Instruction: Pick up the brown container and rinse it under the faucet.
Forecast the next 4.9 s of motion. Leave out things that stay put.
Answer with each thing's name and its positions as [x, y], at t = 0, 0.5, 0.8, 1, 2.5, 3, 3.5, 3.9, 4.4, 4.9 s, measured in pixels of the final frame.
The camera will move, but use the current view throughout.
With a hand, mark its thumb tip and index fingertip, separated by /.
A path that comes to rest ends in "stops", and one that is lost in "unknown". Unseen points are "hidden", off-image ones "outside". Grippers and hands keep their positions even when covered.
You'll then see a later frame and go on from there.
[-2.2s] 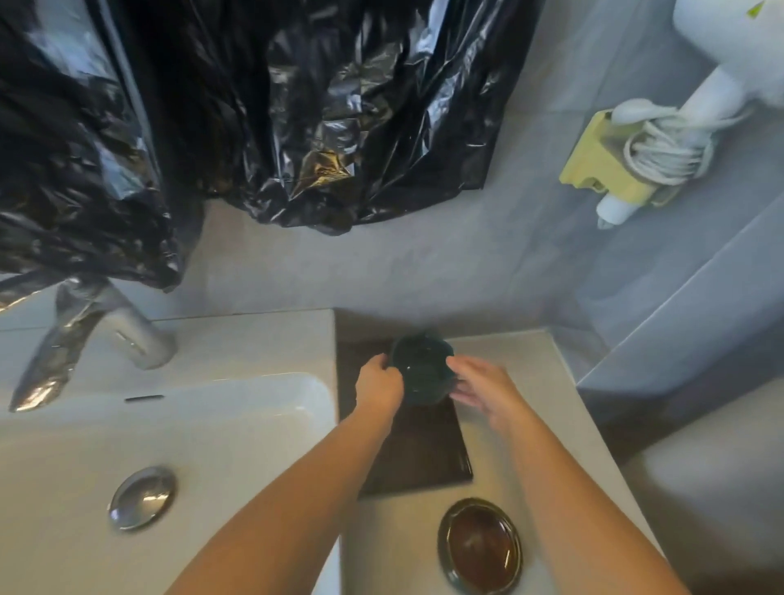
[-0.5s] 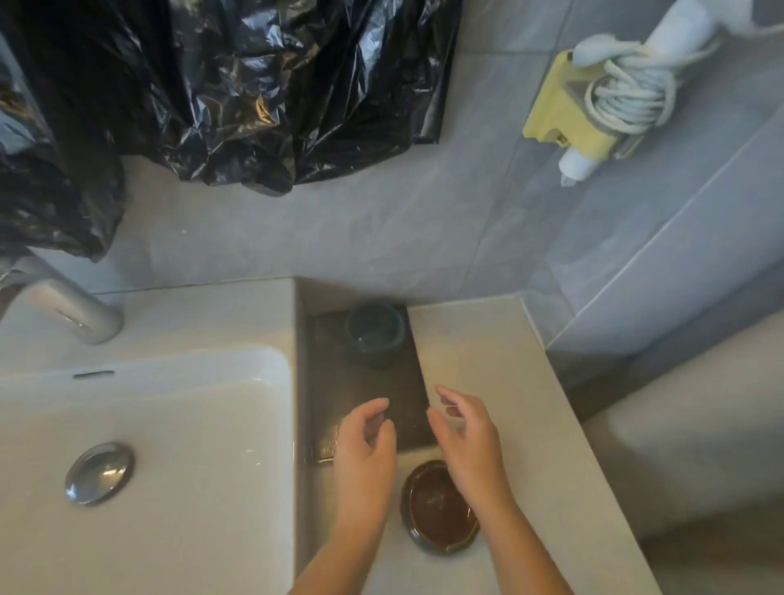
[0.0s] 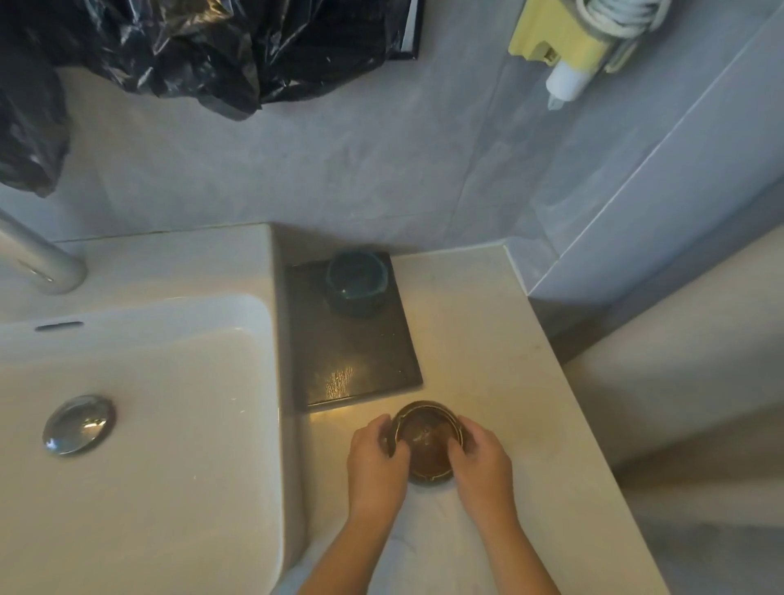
round brown ceramic container: [426, 443] [412, 405] [276, 403] [141, 430] [95, 382] [96, 386] [104, 391] [85, 386] [95, 386] [88, 396]
left hand: [402, 440]/[388, 412] [371, 417]/[367, 380] [179, 429]/[176, 387] outside outside [36, 458]/[43, 437] [48, 451]/[46, 437] [33, 433]/[29, 425] [22, 441]/[6, 440] outside/[19, 393]
right hand: [450, 442]/[454, 419] [441, 403]/[443, 370] [277, 406]/[273, 368] [108, 448]/[101, 436] [40, 392]/[44, 390] [46, 395]/[38, 387] [47, 385]/[46, 367] [62, 359]/outside [74, 355]/[16, 375] [54, 360]/[22, 368]

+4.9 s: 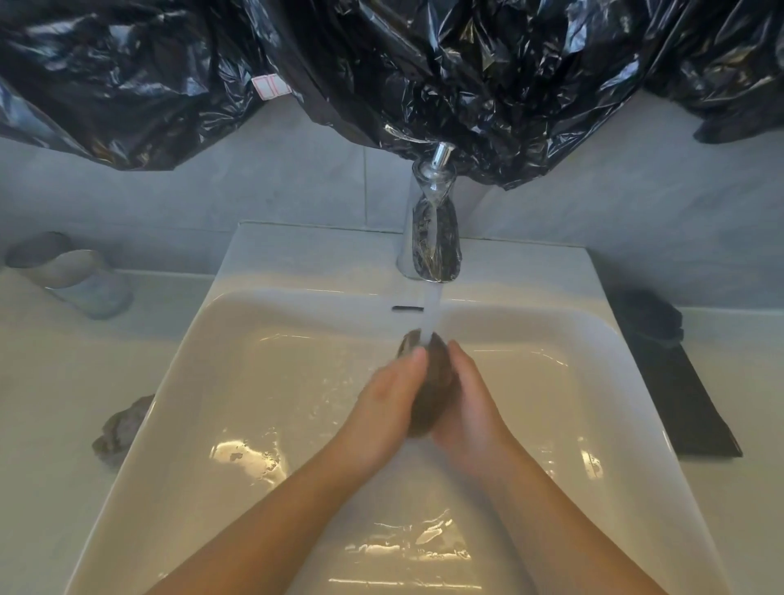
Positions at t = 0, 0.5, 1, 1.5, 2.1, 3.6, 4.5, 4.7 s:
round brown ceramic container: [428, 382] [444, 385] [427, 373] [417, 377] [422, 374] [433, 364] [415, 385] [408, 379]
left hand: [430, 345]/[453, 366] [419, 323]/[455, 345] [428, 339]/[447, 351] [408, 329]/[447, 342] [409, 328]/[447, 358] [421, 355]/[418, 353] [378, 333]/[387, 357] [382, 368]/[387, 362]
right hand: [446, 340]/[410, 342] [476, 333]/[451, 347] [440, 327]/[405, 328] [417, 353]/[408, 327] [425, 340]/[404, 340] [456, 340]/[413, 335] [430, 366]/[417, 355] [424, 387]/[416, 344]

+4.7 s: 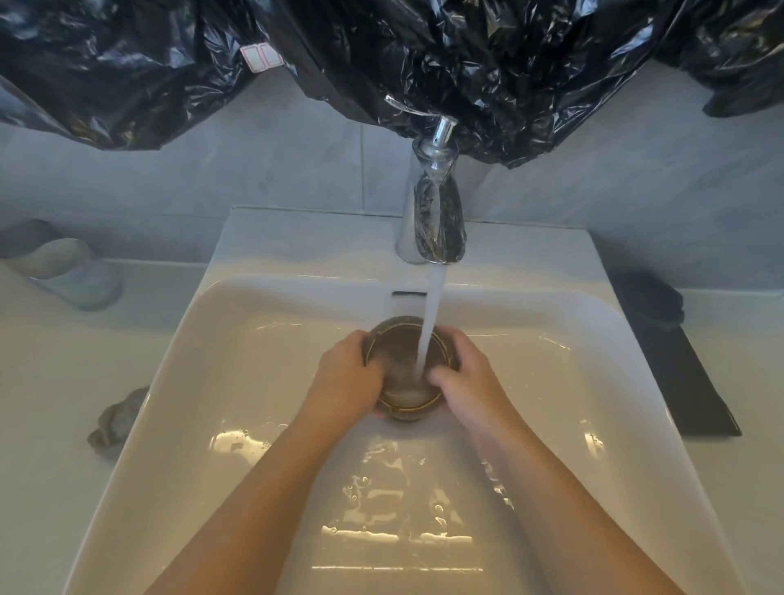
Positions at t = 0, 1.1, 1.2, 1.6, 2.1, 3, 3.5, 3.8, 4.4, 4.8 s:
round brown ceramic container: [409, 366] [415, 376] [414, 372] [411, 383] [418, 368] [414, 353] [415, 353] [430, 337] [416, 360] [409, 338]
left hand: [383, 355]/[388, 348] [382, 334]/[375, 344] [378, 334]/[366, 353] [386, 337]/[363, 348] [408, 335]/[402, 330] [383, 334]/[383, 328] [389, 352]/[403, 332] [405, 370]/[412, 306] [367, 315]/[387, 318] [367, 307]/[407, 320]
right hand: [426, 373]/[417, 329] [429, 347]/[424, 320] [422, 346]/[426, 320] [420, 358]/[415, 334] [445, 349]/[435, 349] [434, 337]/[430, 310] [415, 356]/[419, 315] [423, 344]/[435, 311] [457, 329]/[411, 333] [429, 320]/[418, 303]

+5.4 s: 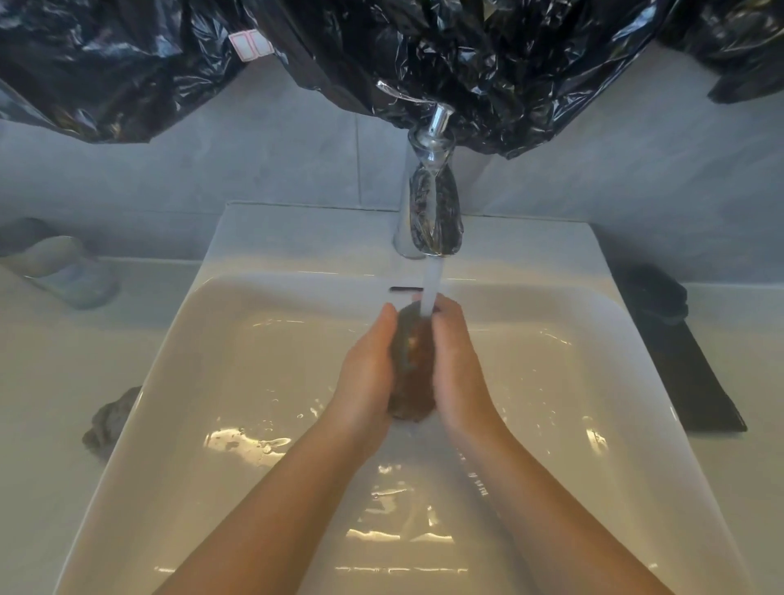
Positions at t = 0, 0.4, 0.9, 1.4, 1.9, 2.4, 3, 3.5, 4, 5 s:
round brown ceramic container: [413, 361] [399, 358] [425, 345] [417, 344] [412, 339] [413, 338] [411, 336] [416, 337] [417, 332] [419, 325]
left hand: [394, 306]/[434, 318] [386, 298]/[430, 305] [412, 299]/[443, 342] [397, 292]/[430, 325] [403, 298]/[437, 341] [400, 293]/[434, 330] [404, 299]/[424, 347] [414, 291]/[456, 314] [398, 285]/[440, 324] [423, 295]/[433, 351]
right hand: [423, 306]/[397, 304] [410, 311]/[394, 299] [429, 290]/[405, 320] [427, 287]/[392, 313] [416, 292]/[395, 319] [411, 288]/[386, 306] [414, 292]/[400, 324] [420, 294]/[397, 287] [414, 301]/[392, 288] [430, 281]/[402, 302]

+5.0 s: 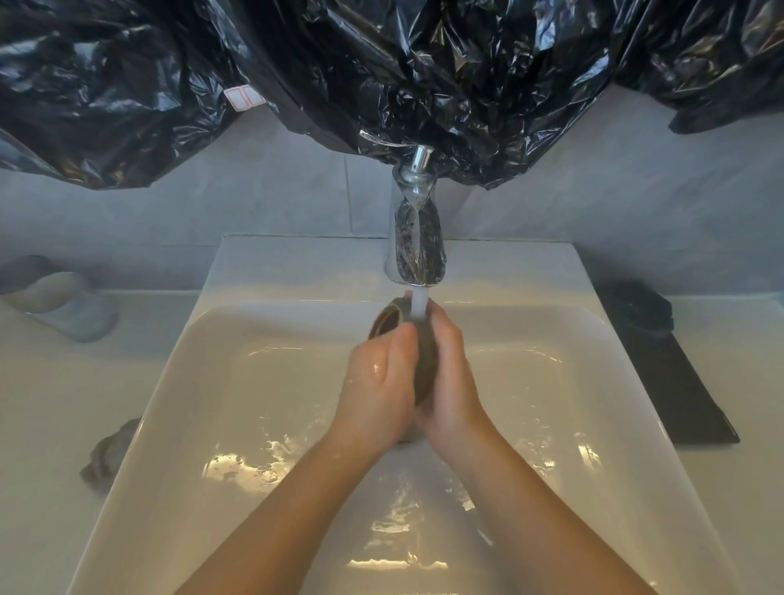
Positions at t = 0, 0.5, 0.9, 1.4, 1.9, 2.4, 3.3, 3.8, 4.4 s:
round brown ceramic container: [409, 351] [401, 369] [410, 365] [414, 358] [416, 365] [410, 346] [426, 372] [425, 375] [419, 377]
left hand: [412, 322]/[424, 376] [428, 416]/[433, 347] [385, 413]/[407, 406] [409, 403]/[432, 382] [399, 402]/[399, 396] [428, 393]/[431, 390] [404, 411]/[416, 400] [413, 419]/[413, 400] [418, 430]/[402, 388]
right hand: [420, 307]/[392, 328] [414, 326]/[388, 332] [430, 326]/[393, 332] [429, 337]/[405, 337] [430, 340]/[416, 336] [433, 340]/[423, 321] [436, 342]/[417, 342] [439, 349]/[414, 349] [439, 348]/[411, 349]

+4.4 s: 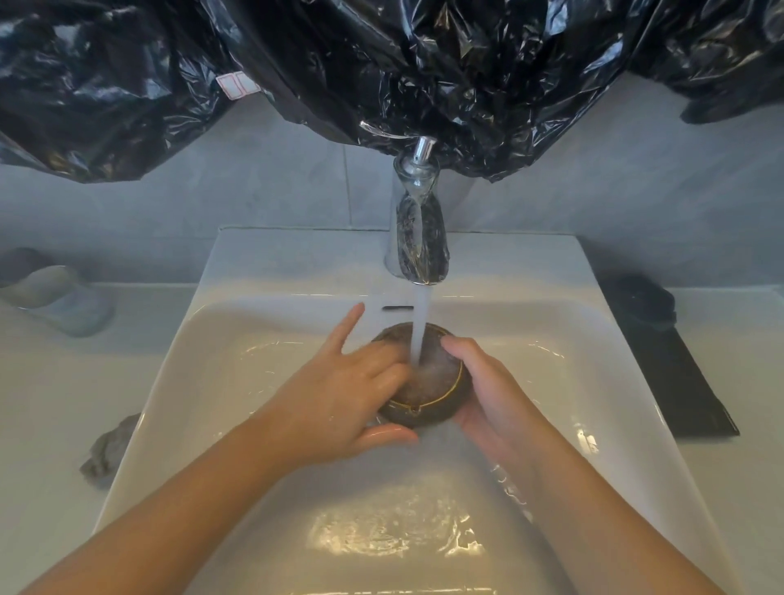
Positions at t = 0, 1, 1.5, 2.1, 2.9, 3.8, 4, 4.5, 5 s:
round brown ceramic container: [420, 373] [406, 372] [408, 376] [404, 378] [404, 378] [415, 384] [420, 381] [408, 382] [411, 382]
chrome faucet lever: [392, 133] [392, 133] [392, 133] [392, 133] [392, 133] [392, 133] [392, 133] [392, 133] [378, 163]
left hand: [420, 428]/[403, 384] [424, 417]/[423, 359] [417, 429]/[403, 419] [428, 421]/[438, 384] [374, 388]/[382, 344] [378, 360]/[406, 365] [380, 362]/[407, 367] [351, 235]/[318, 140] [333, 240]/[343, 161]
right hand: [440, 343]/[412, 344] [432, 346]/[398, 343] [435, 351]/[398, 350] [428, 356]/[397, 350] [417, 369]/[409, 341] [448, 348]/[418, 374] [446, 354]/[422, 367] [435, 353]/[410, 360] [435, 355]/[416, 360]

